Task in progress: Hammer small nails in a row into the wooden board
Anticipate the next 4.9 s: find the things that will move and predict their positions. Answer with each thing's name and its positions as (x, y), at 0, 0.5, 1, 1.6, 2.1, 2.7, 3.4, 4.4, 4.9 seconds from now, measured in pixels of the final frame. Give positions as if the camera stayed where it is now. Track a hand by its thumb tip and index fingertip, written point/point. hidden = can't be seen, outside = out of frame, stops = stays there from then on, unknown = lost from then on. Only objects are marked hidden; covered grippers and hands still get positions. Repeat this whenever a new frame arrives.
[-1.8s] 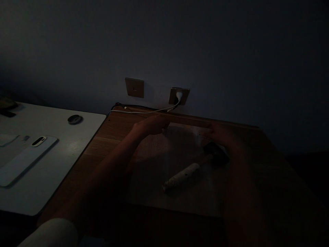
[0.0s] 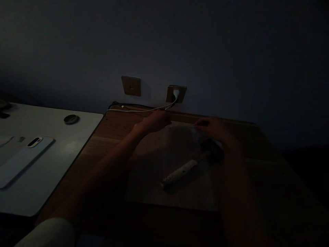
left hand: (168, 122)/(168, 124) (167, 130)/(170, 130) (164, 128)/(170, 127) (167, 129)/(170, 129) (168, 130)/(170, 128) (168, 129)/(171, 127) (171, 112)/(168, 115) (161, 136)/(161, 134) (175, 134)/(175, 135)
right hand: (196, 127)/(195, 128) (194, 133)/(193, 133) (191, 131)/(188, 131) (187, 131)/(183, 131) (184, 130)/(180, 131) (178, 130)/(174, 130) (177, 129)/(173, 129) (180, 126)/(177, 123) (185, 132)/(183, 132)

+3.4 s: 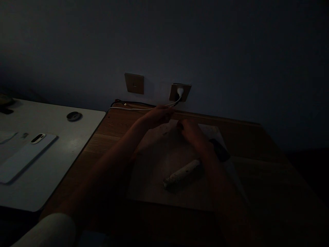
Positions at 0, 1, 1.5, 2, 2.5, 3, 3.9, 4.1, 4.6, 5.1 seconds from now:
bunch of small nails: hidden hidden hidden (184, 124) (183, 129) (182, 134) (180, 144) stops
left hand: (174, 111)/(171, 114) (163, 135)/(164, 133) (179, 133)/(178, 134) (184, 114)/(182, 117) (186, 118)/(186, 121) (194, 132)/(187, 138) (192, 142)/(193, 142) (189, 136)/(192, 134) (134, 154)/(138, 149) (136, 170)/(139, 164)
right hand: (180, 128)/(175, 128) (183, 125)/(180, 122) (188, 131)/(186, 131) (187, 123)/(185, 123) (183, 126)/(176, 124) (188, 120)/(183, 119) (189, 119)/(184, 117) (193, 115)/(187, 115) (233, 158)/(231, 151) unknown

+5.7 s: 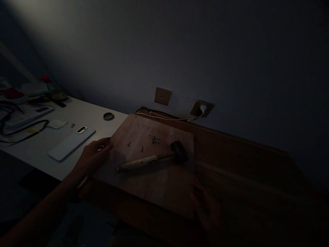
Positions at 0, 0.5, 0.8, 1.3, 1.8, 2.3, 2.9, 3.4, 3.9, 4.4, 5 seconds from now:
rubber mallet with white handle: (156, 158) (156, 158) (156, 158) (156, 158) (238, 190) (246, 193) (275, 203) (265, 202) (265, 200) (290, 207) (294, 204)
square wooden board: (150, 159) (146, 158) (169, 168) (211, 184) (219, 181) stops
left hand: (113, 146)/(113, 143) (113, 146)/(109, 154) (133, 158)/(130, 163) (164, 167)/(164, 166) (202, 156)/(202, 154) (202, 146)/(200, 144) (204, 151)/(207, 152) (194, 160)/(197, 163) (206, 175)/(206, 178) (225, 156)/(227, 158) (232, 157)/(231, 160)
right hand: (191, 192)/(188, 185) (186, 191)/(183, 185) (220, 196)/(216, 191) (271, 218)/(268, 216) (223, 192)/(216, 184) (233, 192)/(222, 192) (249, 210)/(254, 195) (242, 204)/(240, 197) (244, 203)/(243, 196) (262, 206)/(256, 198) (264, 199)/(259, 196)

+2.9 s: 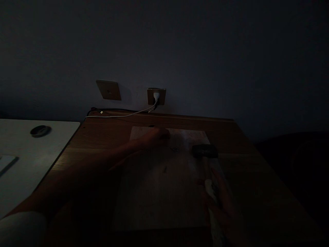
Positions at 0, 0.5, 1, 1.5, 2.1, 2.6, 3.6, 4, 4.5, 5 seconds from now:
rubber mallet with white handle: (209, 184) (206, 183) (206, 182) (219, 183) (222, 178) (222, 183) (216, 170) (214, 171) (214, 173) (216, 177)
left hand: (165, 141)/(169, 141) (154, 155)/(157, 157) (166, 167)/(167, 170) (185, 140)/(188, 142) (192, 139)/(192, 142) (194, 141)/(198, 142) (193, 142)/(200, 136) (194, 142)/(200, 134) (193, 141)/(199, 135) (185, 144)/(189, 140)
right hand: (205, 188)/(210, 169) (200, 183)/(202, 174) (201, 182)/(204, 172) (214, 179)/(213, 171) (216, 172)/(215, 167) (212, 163)/(212, 166) (206, 149)/(208, 157) (204, 152)/(206, 159) (202, 152)/(205, 158) (208, 155)/(209, 164)

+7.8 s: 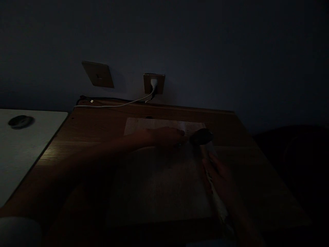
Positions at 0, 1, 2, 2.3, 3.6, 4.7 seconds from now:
rubber mallet with white handle: (209, 175) (209, 179) (196, 161) (198, 166) (203, 179) (197, 166)
left hand: (176, 149)/(180, 146) (176, 131)/(180, 131) (177, 132)/(184, 123) (168, 129)/(178, 126) (164, 133)/(170, 135) (168, 131)/(175, 125)
right hand: (200, 157)/(199, 158) (200, 159)/(198, 161) (187, 143)/(188, 148) (187, 147)/(188, 150) (193, 159)/(192, 161) (186, 146)/(187, 151)

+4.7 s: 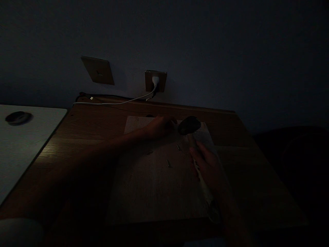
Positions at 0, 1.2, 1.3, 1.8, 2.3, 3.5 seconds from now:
rubber mallet with white handle: (198, 166) (205, 183) (205, 183) (203, 183) (185, 160) (190, 177)
left hand: (169, 130)/(176, 124) (173, 141)/(178, 144) (167, 132)/(173, 134) (162, 129)/(167, 130) (162, 130)/(169, 122) (154, 129)/(160, 125)
right hand: (188, 146)/(188, 151) (196, 162)/(194, 163) (196, 162)/(195, 164) (194, 162)/(194, 163) (174, 142)/(173, 142) (180, 158)/(180, 153)

